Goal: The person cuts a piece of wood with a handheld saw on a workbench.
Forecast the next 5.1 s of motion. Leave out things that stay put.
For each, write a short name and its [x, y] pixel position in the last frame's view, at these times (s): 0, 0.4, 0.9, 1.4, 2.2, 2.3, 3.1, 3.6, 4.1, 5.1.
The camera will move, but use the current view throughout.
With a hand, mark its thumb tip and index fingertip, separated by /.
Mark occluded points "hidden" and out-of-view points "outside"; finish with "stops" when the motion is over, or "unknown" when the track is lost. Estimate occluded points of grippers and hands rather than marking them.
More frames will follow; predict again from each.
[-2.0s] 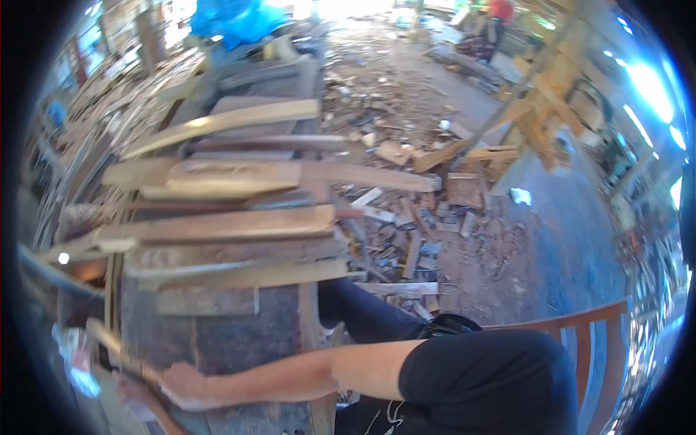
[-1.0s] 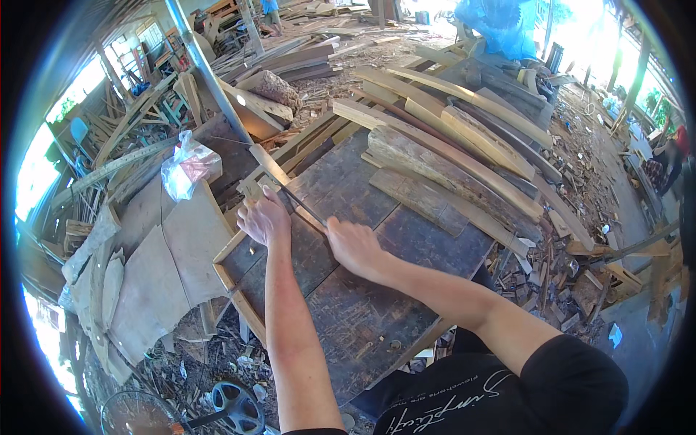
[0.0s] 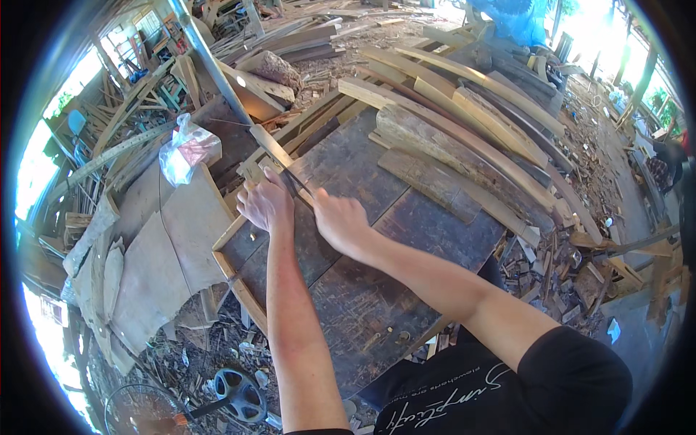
narrow steel hand saw: [296, 182] [300, 188] [291, 177] [288, 180] [294, 181] [286, 178] [296, 189] [282, 187] [282, 184] [293, 190]
short wooden block: [264, 177] [263, 180] [264, 178] [267, 178] [265, 178] [266, 179] [269, 193] [255, 191] stops
left hand: [268, 171]/[266, 190] [266, 173]/[264, 192] [269, 170]/[266, 190] [268, 171]/[266, 190] [267, 171]/[264, 190] [267, 172]/[264, 192] [273, 185]/[265, 189] [261, 185]/[259, 200] [266, 184]/[264, 198] [264, 179]/[265, 196]
right hand: [321, 207]/[324, 208] [322, 211]/[325, 210] [321, 205]/[324, 207] [312, 202]/[315, 201] [317, 209]/[321, 206] [306, 198]/[310, 195] [314, 209]/[322, 211] [309, 212]/[312, 208] [300, 203]/[309, 201] [322, 214]/[331, 213]

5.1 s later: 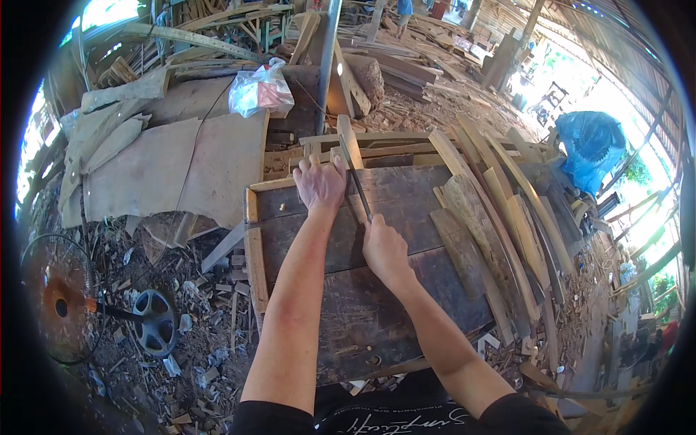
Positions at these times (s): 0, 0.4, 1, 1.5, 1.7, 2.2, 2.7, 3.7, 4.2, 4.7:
narrow steel hand saw: [358, 185] [356, 183] [355, 169] [357, 166] [360, 190] [368, 192] [366, 186] [358, 168] stops
right hand: [368, 220]/[374, 224] [360, 214]/[366, 215] [362, 198]/[368, 197] [361, 195]/[368, 193] [365, 219]/[373, 214] [371, 221]/[377, 217] [371, 219]/[379, 219] [365, 193]/[373, 195] [361, 190]/[369, 187] [362, 195]/[371, 196]

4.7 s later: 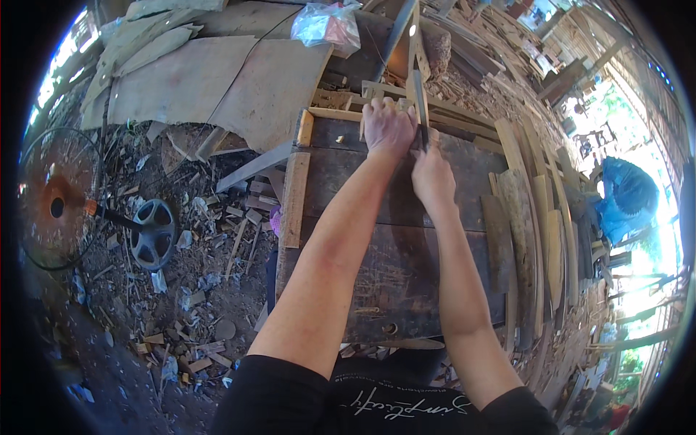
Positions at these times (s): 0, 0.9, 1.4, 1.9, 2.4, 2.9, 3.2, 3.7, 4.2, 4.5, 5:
narrow steel hand saw: [423, 125] [423, 130] [421, 140] [421, 145] [425, 140] [425, 133] [419, 149] [421, 150] [422, 145] [414, 128] [415, 143]
left hand: [414, 109]/[398, 118] [413, 109]/[397, 117] [411, 109]/[392, 118] [409, 109]/[390, 120] [412, 111]/[394, 120] [412, 109]/[392, 117] [409, 109]/[388, 119] stops
right hand: [423, 154]/[430, 158] [421, 163]/[428, 166] [420, 174]/[425, 175] [419, 175]/[424, 176] [424, 173]/[427, 176] [421, 163]/[425, 168] [420, 178]/[423, 180] [421, 181]/[422, 183] [419, 180]/[422, 181] [415, 162]/[415, 163] [416, 171]/[417, 172]

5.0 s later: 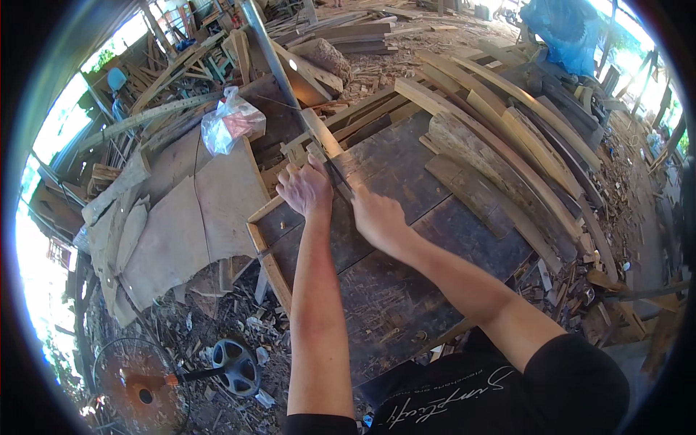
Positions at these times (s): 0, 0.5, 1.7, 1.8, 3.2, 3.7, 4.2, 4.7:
narrow steel hand saw: [338, 176] [344, 178] [337, 181] [344, 182] [347, 178] [343, 174] [336, 164] [355, 180]
short wooden block: [304, 163] [305, 161] [301, 166] [303, 163] [307, 157] [307, 157] [308, 157] [331, 184]
right hand: [356, 196]/[360, 195] [362, 208]/[365, 209] [360, 203]/[362, 203] [368, 213]/[370, 214] [366, 211]/[369, 210] [363, 200]/[365, 200] [355, 191]/[359, 188] [385, 218]/[392, 217]

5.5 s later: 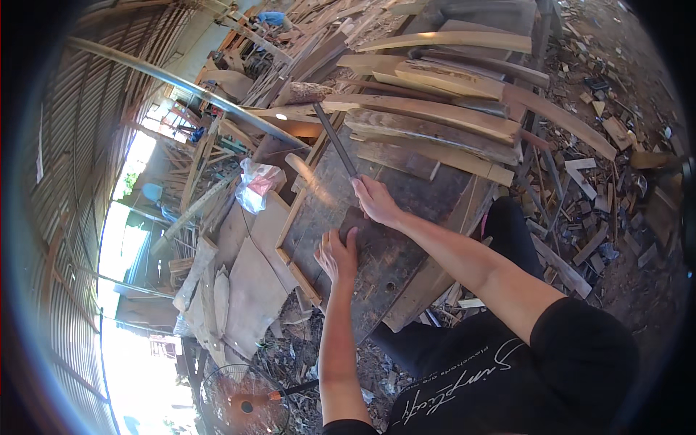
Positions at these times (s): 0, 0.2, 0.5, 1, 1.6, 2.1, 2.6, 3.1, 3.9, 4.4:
narrow steel hand saw: [339, 149] [339, 153] [352, 168] [366, 227] [376, 233] [368, 231] [372, 230] [345, 202] stops
short wooden block: [348, 226] [345, 225] [360, 222] [360, 233] [356, 232] [361, 233] [357, 230] [341, 205] stops
left hand: [355, 231]/[341, 235] [351, 232]/[339, 233] [367, 228]/[354, 225] [360, 235]/[351, 232] [361, 234]/[355, 233] [366, 237]/[359, 235] [353, 228]/[353, 235] [332, 204]/[330, 207] [330, 199]/[329, 203] [330, 197]/[329, 200]
right hand: [354, 180]/[357, 193] [357, 184]/[364, 193] [380, 203]/[390, 205] [397, 246]/[404, 240] [404, 249]/[407, 245] [395, 241]/[393, 237] [400, 244]/[400, 241] [374, 215]/[372, 213] [369, 211]/[369, 210] [369, 211]/[368, 207]

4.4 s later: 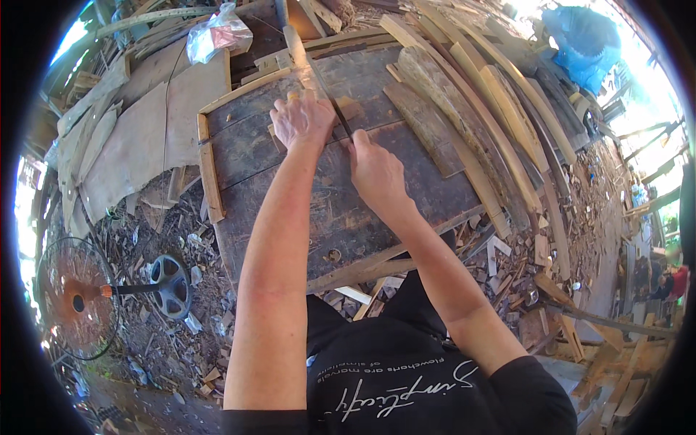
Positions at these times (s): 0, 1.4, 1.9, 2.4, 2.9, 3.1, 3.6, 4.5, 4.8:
narrow steel hand saw: [339, 114] [342, 100] [337, 101] stops
short wooden block: [324, 117] [307, 124] stops
left hand: [317, 99]/[308, 100] outside/[547, 420] outside/[538, 429] outside/[533, 434] outside/[531, 434] outside outside outside outside

